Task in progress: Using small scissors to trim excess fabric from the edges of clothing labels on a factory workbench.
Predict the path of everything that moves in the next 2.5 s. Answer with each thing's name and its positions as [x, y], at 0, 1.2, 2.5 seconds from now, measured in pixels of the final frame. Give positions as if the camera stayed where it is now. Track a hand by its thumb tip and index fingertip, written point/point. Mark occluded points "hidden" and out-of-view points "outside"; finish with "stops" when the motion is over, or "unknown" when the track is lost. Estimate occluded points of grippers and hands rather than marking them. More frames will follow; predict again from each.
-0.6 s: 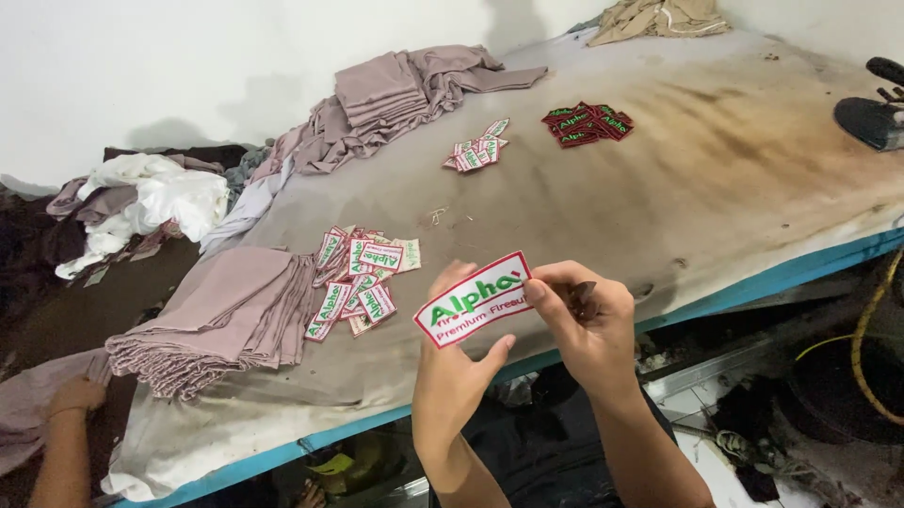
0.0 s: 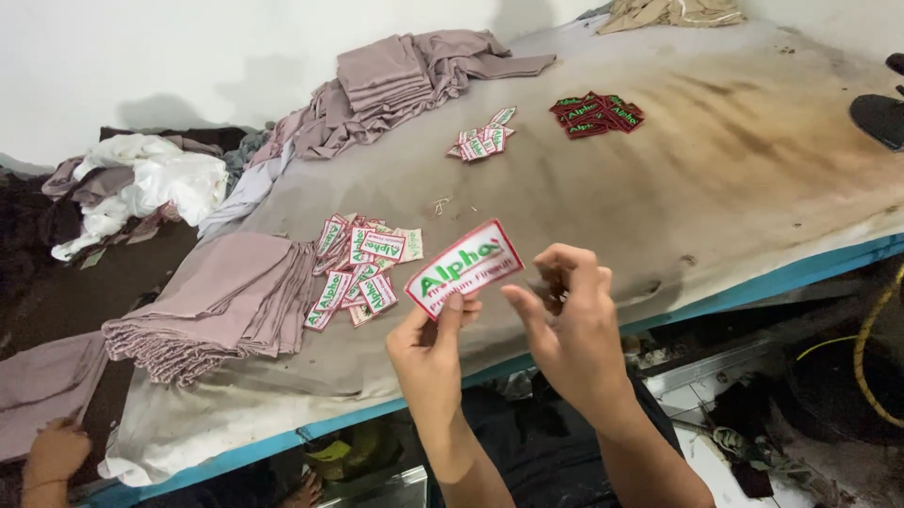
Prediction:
white Alpha label with red border: [465, 270] [447, 274] [404, 297]
small thread scissors: [557, 294] [493, 298] [526, 315]
left hand: [455, 296]/[466, 285] [441, 303]/[457, 298] [447, 300]/[457, 314]
right hand: [507, 297]/[538, 268] [488, 303]/[478, 287] [474, 306]/[479, 298]

